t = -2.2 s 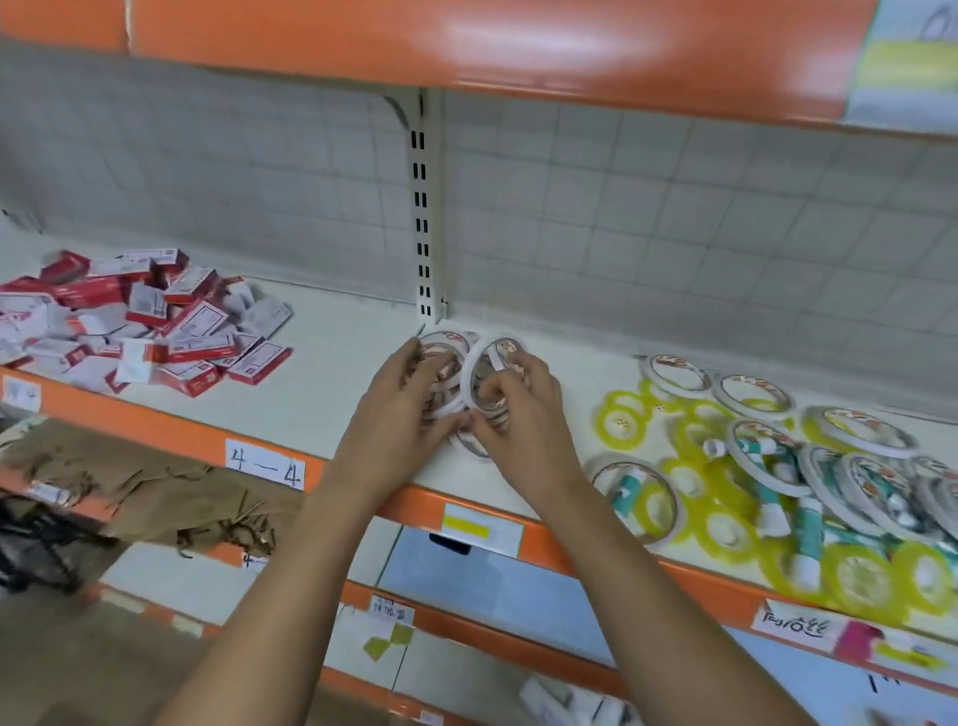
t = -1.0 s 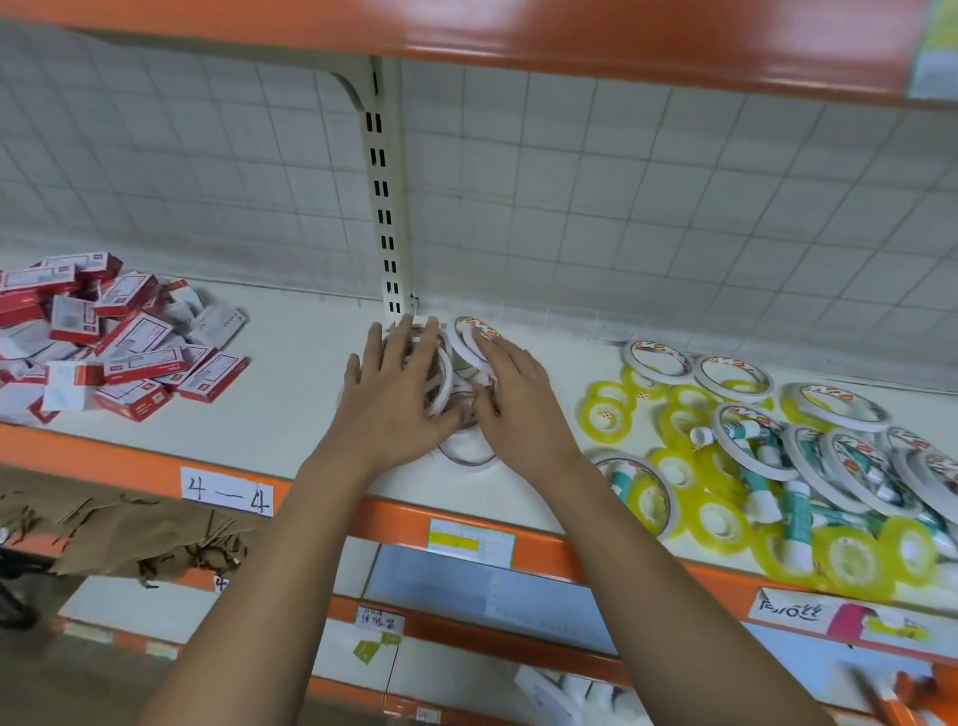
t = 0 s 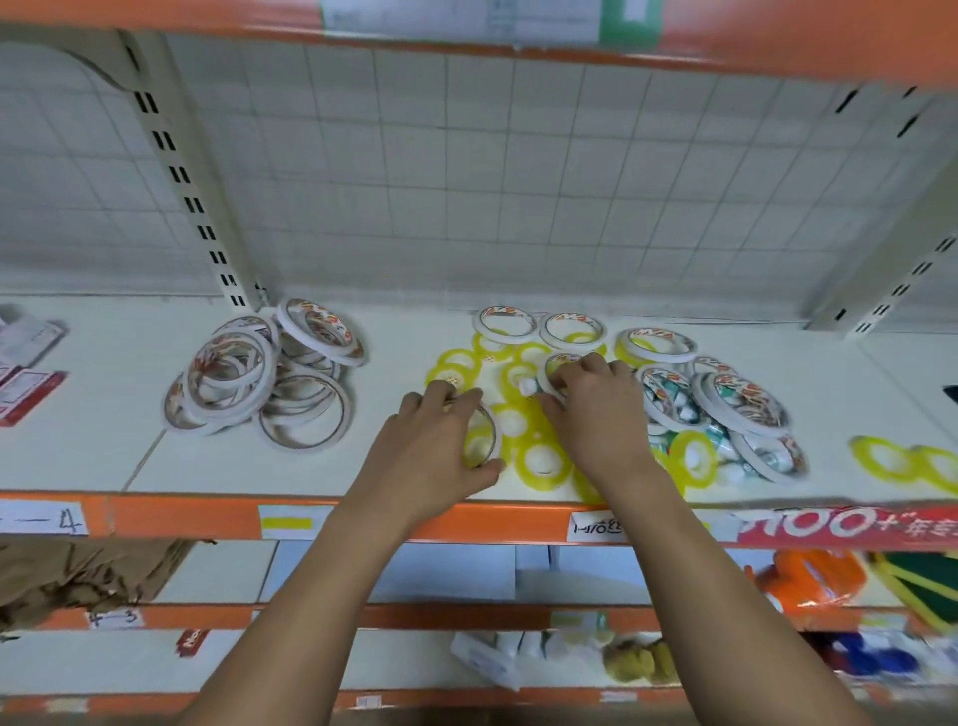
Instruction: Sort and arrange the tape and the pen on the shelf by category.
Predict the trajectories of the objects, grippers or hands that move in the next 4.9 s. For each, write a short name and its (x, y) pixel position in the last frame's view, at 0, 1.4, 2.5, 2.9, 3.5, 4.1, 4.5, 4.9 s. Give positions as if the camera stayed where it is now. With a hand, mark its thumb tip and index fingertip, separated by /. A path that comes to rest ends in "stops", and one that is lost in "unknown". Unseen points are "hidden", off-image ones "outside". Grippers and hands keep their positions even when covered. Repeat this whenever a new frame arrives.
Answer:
white tape roll: (467, 434) (211, 382) (229, 422) stops
white tape roll: (570, 377) (317, 399) (334, 406) stops
green and white glue stick: hidden hidden (408, 419) (443, 374) (873, 420) (931, 406) outside outside
yellow tape roll: (448, 380) (448, 380) (450, 386) (504, 368) (896, 435) (904, 427) (895, 428) (895, 428)
left hand: (502, 460)/(481, 382) (281, 439)/(246, 358) (402, 421)/(403, 403) (438, 381)/(440, 357) (880, 432)/(877, 411) (945, 412)/(934, 396) outside outside
right hand: (542, 396)/(561, 386) (256, 416)/(318, 342) (435, 408)/(443, 371) (481, 389)/(504, 348) (884, 441)/(906, 404) outside/(944, 416) outside outside

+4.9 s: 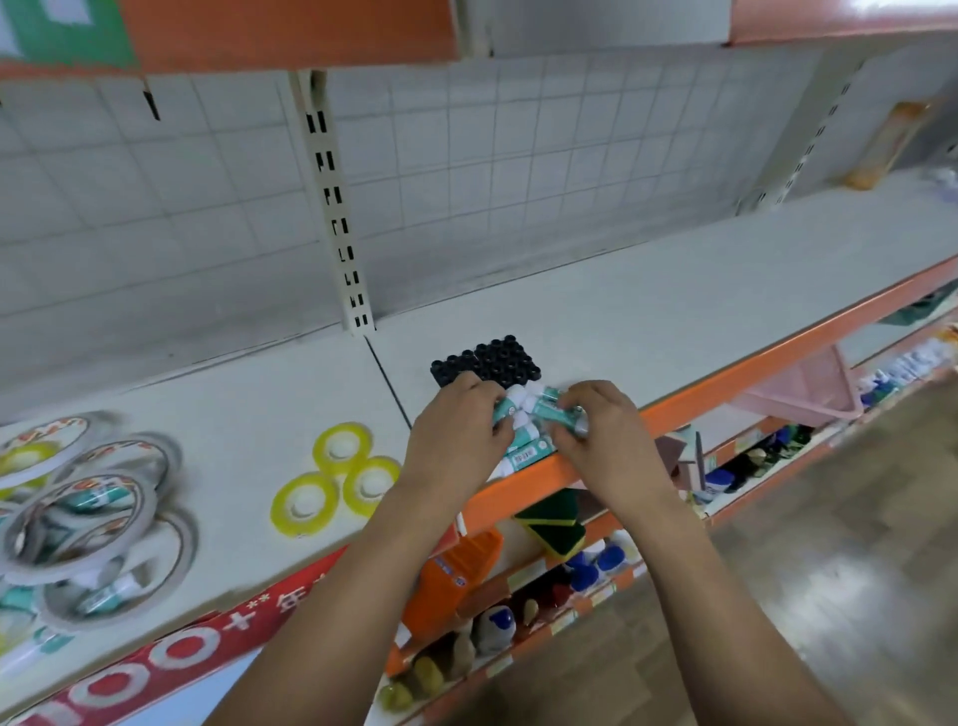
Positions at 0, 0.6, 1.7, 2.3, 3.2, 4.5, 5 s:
white tape roll: (79, 520) (79, 520) (79, 520) (63, 517) (43, 502) outside hidden
left hand: (511, 411)/(502, 398) (520, 415)/(509, 377) (262, 469)/(250, 460) outside outside outside outside
right hand: (554, 430)/(561, 413) (548, 411)/(548, 389) (295, 455)/(282, 427) outside/(40, 485) outside outside outside

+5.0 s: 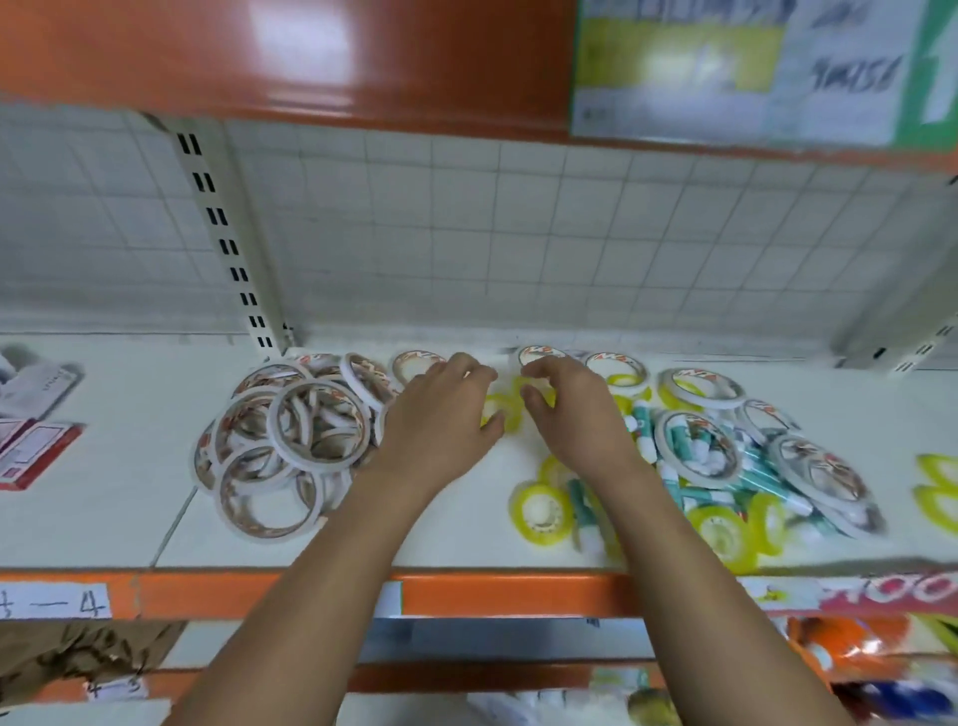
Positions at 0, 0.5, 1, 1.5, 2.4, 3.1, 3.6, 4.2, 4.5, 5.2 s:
yellow tape roll: (501, 412) (503, 408) (479, 391) (359, 382) outside outside outside stops
white tape roll: (540, 359) (538, 360) (542, 348) (416, 376) hidden hidden (425, 387) (425, 387) (425, 387) hidden
green and white glue stick: (605, 432) (605, 432) (605, 432) (605, 432) (605, 432) (605, 432) (612, 430) (620, 428) (602, 411) (426, 393)
white tape roll: (698, 448) (698, 448) (698, 448) (698, 448) (698, 448) (698, 448) (698, 448) (697, 435) (683, 407) (453, 444)
left hand: (502, 408)/(492, 370) (522, 410)/(502, 378) (495, 406)/(475, 375) (379, 394)/(357, 363) outside outside (703, 417)/(676, 386) (622, 434)/(618, 409) (589, 422)/(595, 396) (417, 417)/(418, 378)
right hand: (527, 390)/(524, 371) (509, 377)/(541, 358) (519, 366)/(544, 328) (385, 392)/(402, 373) outside outside (740, 413)/(730, 391) (682, 451)/(687, 397) (663, 423)/(672, 369) (462, 435)/(465, 381)

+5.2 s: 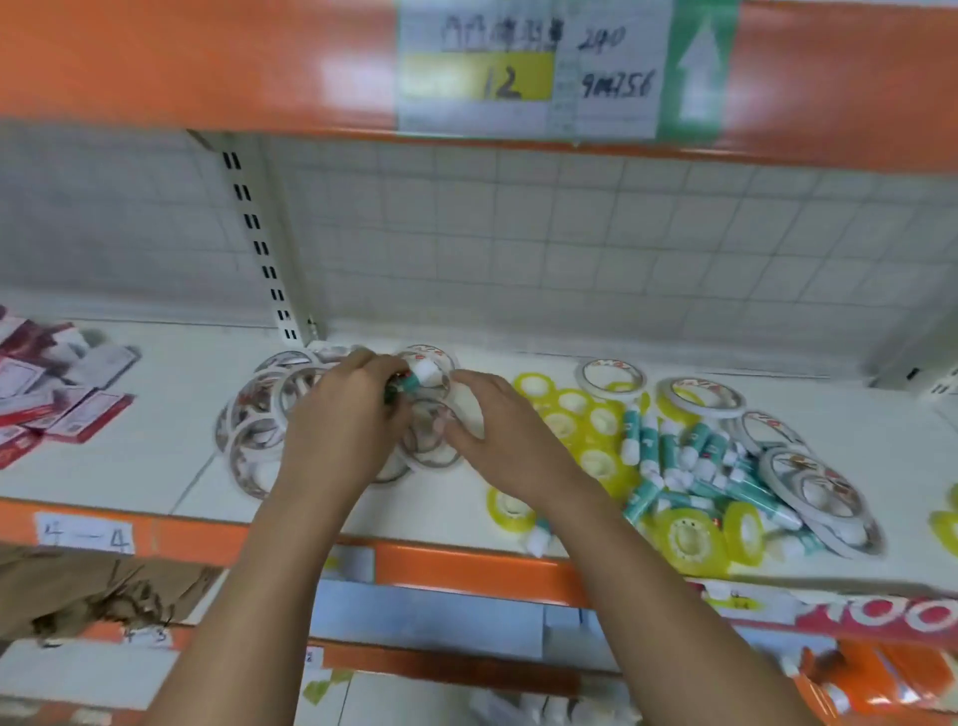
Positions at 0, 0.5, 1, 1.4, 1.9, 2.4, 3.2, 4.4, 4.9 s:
green and white glue stick: (412, 380) (832, 461) outside outside outside hidden hidden hidden hidden
white tape roll: (810, 485) (810, 485) (810, 485) (810, 485) (810, 485) (835, 476) (880, 462) (491, 388) (364, 345)
white tape roll: (835, 521) (835, 521) (835, 521) (835, 521) (835, 521) (835, 521) (835, 521) (411, 393) (285, 368)
left hand: (399, 400)/(404, 366) (817, 467)/(842, 434) outside outside outside (940, 473)/(918, 452) (814, 467)/(797, 440) (434, 433)/(404, 361) (308, 395)/(281, 329)
right hand: (441, 420)/(452, 372) (841, 487)/(838, 449) outside outside outside outside (839, 464)/(873, 428) (455, 403)/(484, 355) (329, 337)/(362, 323)

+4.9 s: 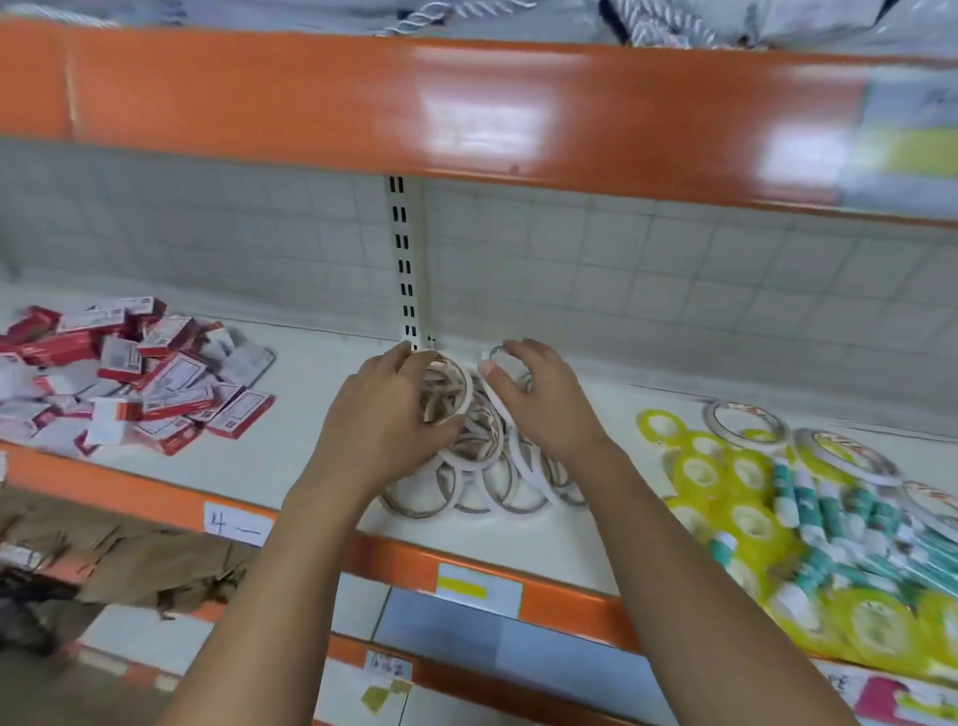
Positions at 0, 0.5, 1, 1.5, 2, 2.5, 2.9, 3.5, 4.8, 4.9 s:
white tape roll: (507, 371) (532, 390) (524, 393) (524, 393) (524, 393) hidden hidden hidden hidden hidden
white tape roll: (439, 389) (472, 364) (467, 368) (467, 368) (467, 368) hidden hidden hidden hidden hidden
green and white glue stick: (720, 551) (720, 551) (720, 551) (733, 564) (728, 529) outside outside outside hidden hidden
green and white glue stick: (804, 584) (804, 584) (809, 580) (815, 577) (773, 540) outside outside outside hidden hidden
left hand: (463, 419)/(435, 350) (505, 365)/(482, 359) (659, 468)/(646, 447) (741, 573)/(726, 542) (733, 536)/(724, 515) outside outside outside outside outside
right hand: (483, 362)/(500, 348) (519, 387)/(510, 386) (692, 459)/(675, 446) (808, 553)/(835, 549) (786, 568)/(802, 548) outside outside outside outside outside

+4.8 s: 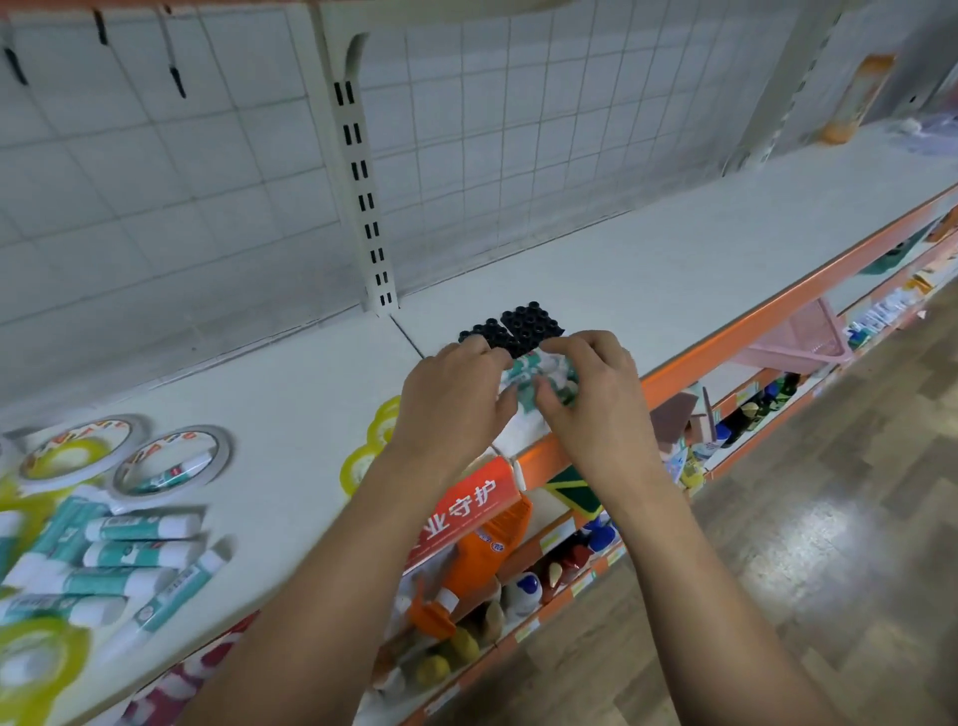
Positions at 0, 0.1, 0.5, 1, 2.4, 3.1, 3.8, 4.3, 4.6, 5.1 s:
green and white glue stick: (169, 599) (169, 599) (169, 599) (172, 603) (439, 408) (575, 357) (576, 360) hidden hidden hidden
green and white glue stick: (108, 582) (108, 582) (106, 580) (105, 578) (379, 422) (525, 366) (522, 364) hidden hidden hidden
left hand: (515, 376)/(512, 355) (463, 379)/(464, 356) (108, 541)/(109, 513) outside/(23, 574) (365, 426)/(362, 416) (527, 363)/(522, 363) (536, 360)/(520, 361) (474, 356)/(464, 339) (299, 419)/(290, 396) outside
right hand: (543, 379)/(547, 342) (492, 376)/(497, 340) (181, 500)/(185, 472) (173, 620)/(141, 584) (433, 417)/(430, 390) (578, 364)/(576, 339) (565, 360)/(571, 345) (502, 353)/(504, 329) (319, 405)/(316, 386) (78, 559)/(81, 533)

